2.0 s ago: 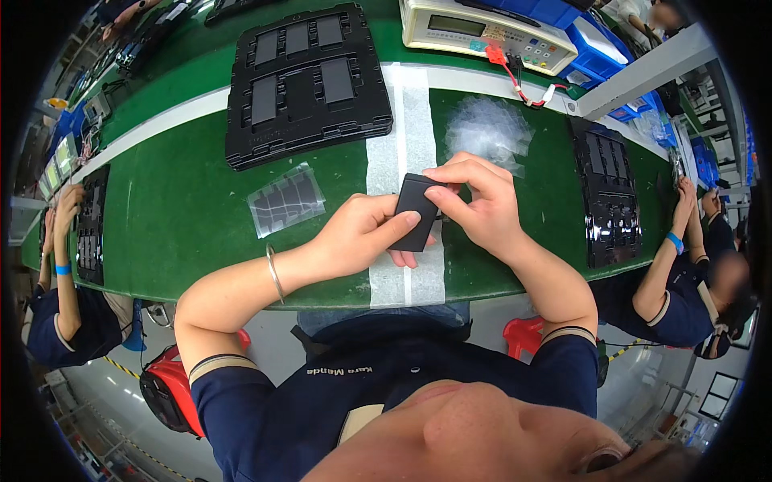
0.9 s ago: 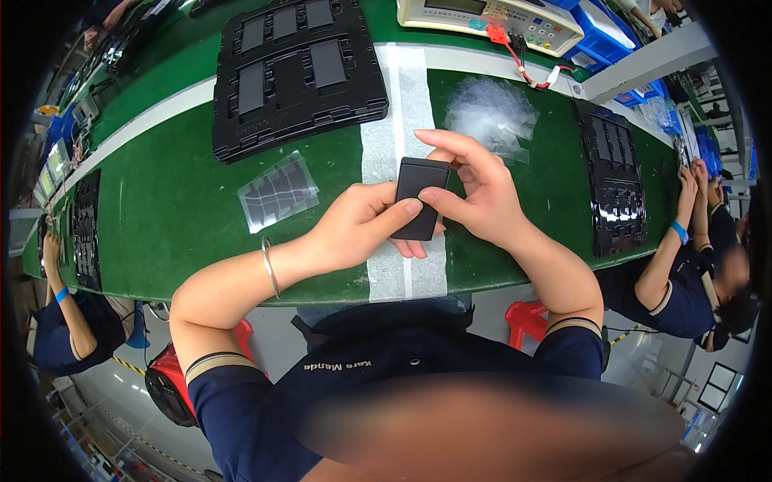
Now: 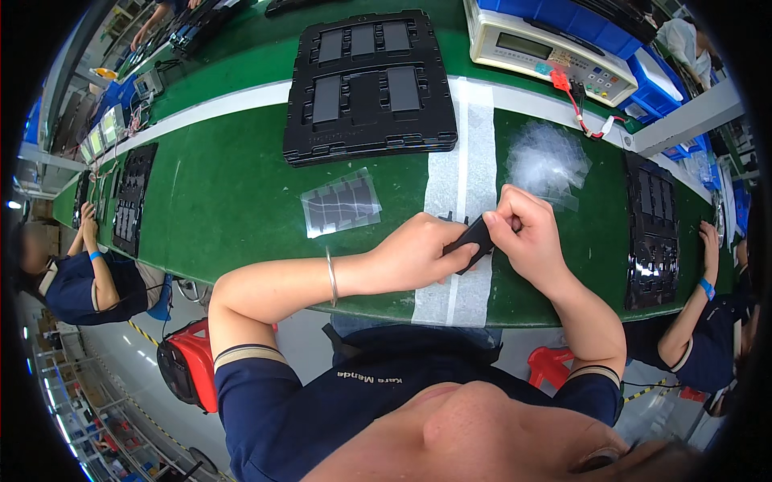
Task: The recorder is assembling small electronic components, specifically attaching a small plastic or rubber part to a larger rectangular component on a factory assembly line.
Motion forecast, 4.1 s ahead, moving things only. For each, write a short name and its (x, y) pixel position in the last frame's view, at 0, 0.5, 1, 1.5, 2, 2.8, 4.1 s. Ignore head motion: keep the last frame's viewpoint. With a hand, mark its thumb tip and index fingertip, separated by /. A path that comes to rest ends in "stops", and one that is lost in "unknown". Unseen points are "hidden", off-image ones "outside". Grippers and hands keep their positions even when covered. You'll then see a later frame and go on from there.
black rectangular battery: (475, 240) (473, 224) (475, 228) (471, 219) (483, 207) (501, 247) (497, 249)
strip of black tabbed stickers: (456, 221) hidden hidden hidden (476, 245) (445, 238) (445, 233)
left hand: (466, 251)/(462, 259) (471, 230)/(483, 237) (474, 233)/(488, 246) (470, 223)/(483, 241) (449, 278)/(470, 249) (410, 283)/(438, 252) (418, 271)/(437, 255)
right hand: (486, 216)/(507, 226) (491, 213)/(492, 190) (486, 217)/(489, 189) (477, 229)/(476, 190) (492, 244)/(483, 196) (511, 271)/(500, 237) (508, 273)/(500, 239)

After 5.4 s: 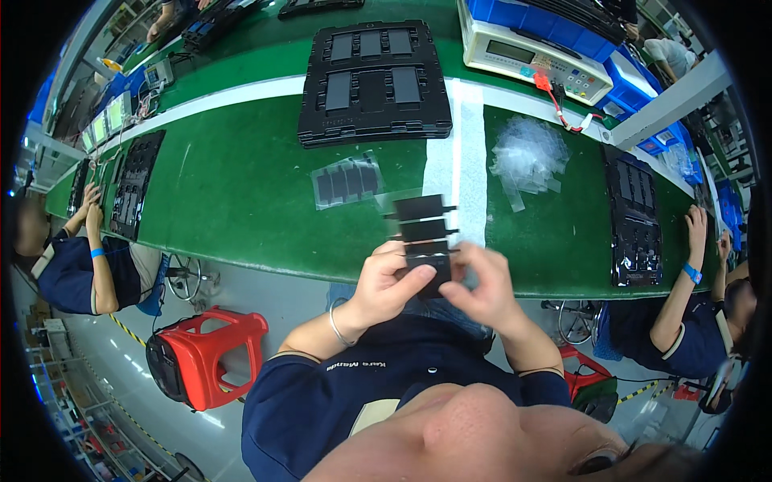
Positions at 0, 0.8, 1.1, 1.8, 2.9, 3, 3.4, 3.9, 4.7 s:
black rectangular battery: (428, 270) (451, 268) (459, 264) (459, 265) (447, 253) (446, 255) (450, 263) (448, 261) (440, 262)
strip of black tabbed stickers: (422, 219) (482, 206) stops
left hand: (429, 275)/(441, 259) (452, 266)/(451, 254) (442, 260)/(445, 249) (446, 254)/(441, 248) (446, 258)/(448, 243) (448, 259)/(447, 240) (448, 267)/(443, 260) (446, 269)/(459, 270) (437, 263)/(450, 274)
right hand: (441, 278)/(449, 264) (451, 279)/(460, 261) (457, 271)/(467, 257) (449, 265)/(465, 255) (457, 256)/(470, 238) (441, 271)/(468, 235) (459, 265)/(469, 248) (458, 258)/(460, 241) (469, 250)/(469, 241)

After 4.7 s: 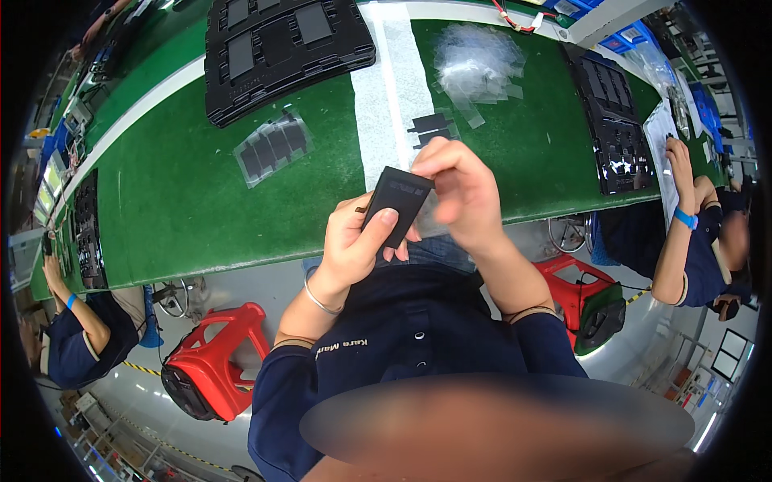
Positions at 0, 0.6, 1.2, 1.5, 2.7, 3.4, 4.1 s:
black rectangular battery: (396, 207) (395, 204) (397, 217) (243, 92) (272, 30) stops
strip of black tabbed stickers: (431, 130) (431, 130) (431, 130) (431, 134) (388, 151) (398, 154) (441, 139)
left hand: (392, 209)/(412, 217) (386, 202)/(408, 205) (398, 224)/(401, 224) (260, 89)/(256, 79) (389, 146)/(393, 140) (396, 161)/(404, 145) (298, 58)/(283, 34)
right hand: (423, 187)/(421, 176) (427, 170)/(421, 175) (414, 191)/(425, 193) (422, 212)/(431, 157) (397, 148)/(414, 139) (402, 159)/(417, 149) (458, 67)/(468, 43)

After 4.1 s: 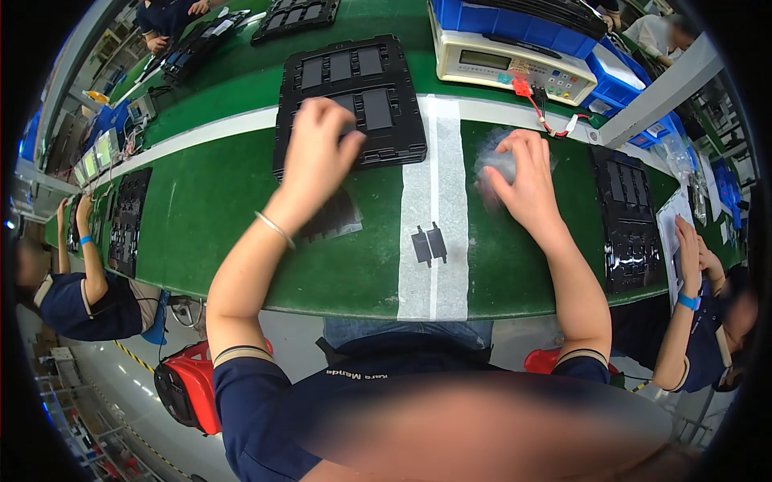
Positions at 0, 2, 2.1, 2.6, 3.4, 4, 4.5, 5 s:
left hand: (359, 141)/(350, 117) (437, 246)/(452, 256) (437, 247)/(452, 259) (438, 255)/(448, 275) (436, 242)/(449, 254) (437, 239)/(456, 244) (439, 241)/(456, 247) (443, 258)/(440, 276)
right hand: (492, 172)/(503, 151) (470, 224)/(443, 201) (470, 226)/(441, 200) (471, 232)/(438, 211) (456, 213)/(460, 222) (463, 211)/(455, 191) (450, 225)/(451, 199) (455, 212)/(457, 222)

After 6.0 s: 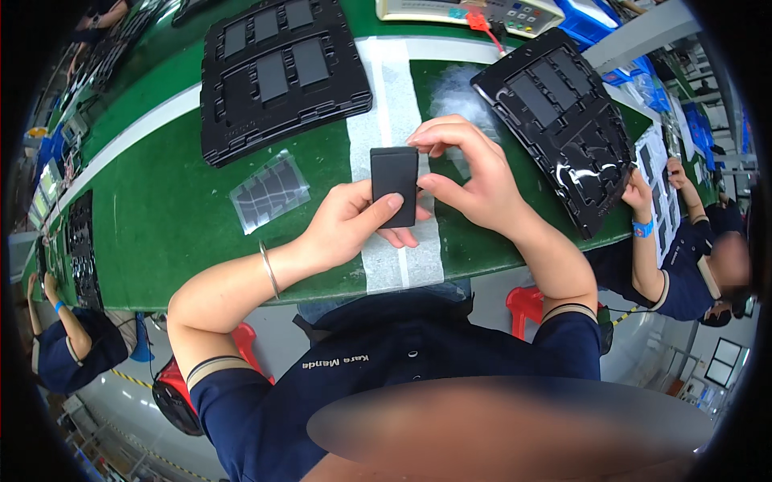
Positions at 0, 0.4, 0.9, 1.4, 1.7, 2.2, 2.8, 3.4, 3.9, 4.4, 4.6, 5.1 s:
black rectangular battery: (394, 187) (413, 220) (407, 209) (410, 211) (410, 217) (419, 224) (418, 222) (409, 201) (390, 190) (389, 182) (390, 183) (393, 202)
black plastic tray: (560, 123) (560, 123) (566, 131) (581, 164) (606, 161) outside outside hidden hidden hidden hidden hidden
left hand: (397, 196)/(417, 200) (410, 231)/(423, 241) (407, 222)/(418, 230) (409, 225)/(417, 231) (415, 231)/(420, 238) (417, 239)/(424, 243) (417, 237)/(423, 244) (406, 212)/(423, 220) (392, 197)/(415, 195) (391, 191)/(414, 193) (393, 190)/(414, 195) (390, 209)/(390, 178)
right hand: (425, 178)/(427, 140) (576, 209)/(594, 182) (623, 189)/(625, 173) (642, 215)/(653, 213) (666, 229)/(681, 224) unknown

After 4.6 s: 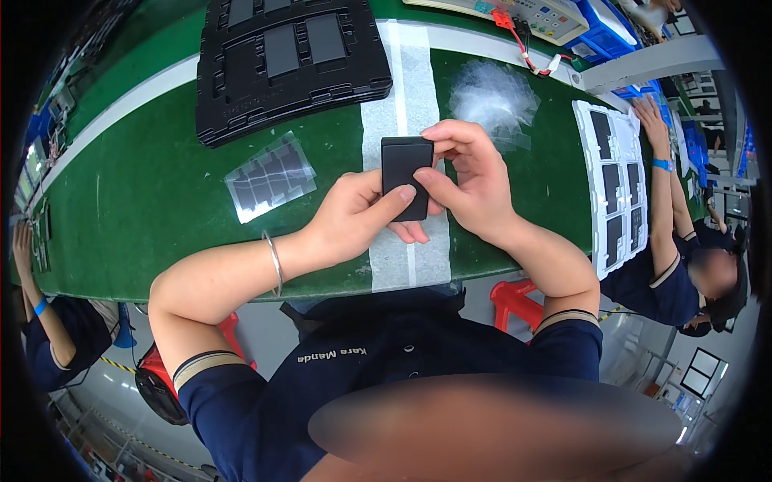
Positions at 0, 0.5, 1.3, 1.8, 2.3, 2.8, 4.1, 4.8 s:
black rectangular battery: (407, 178) (407, 198) (456, 204) (450, 207) (449, 208) (449, 206) (395, 270) (389, 272)
strip of black tabbed stickers: hidden hidden (397, 206) (397, 203) (397, 202) (397, 197) (394, 250) (447, 204)
left hand: (409, 186)/(429, 193) (403, 205)/(404, 172) (362, 269)/(387, 229) (369, 261)/(385, 231) (370, 261)/(385, 232) (368, 260)/(383, 229) (371, 258)/(375, 248) (377, 262)/(377, 253)
right hand: (416, 178)/(424, 126) (433, 215)/(402, 170) (470, 228)/(455, 195) (464, 231)/(446, 199) (463, 232)/(445, 200) (465, 229)/(444, 198) (406, 275)/(421, 253) (439, 227)/(450, 219)

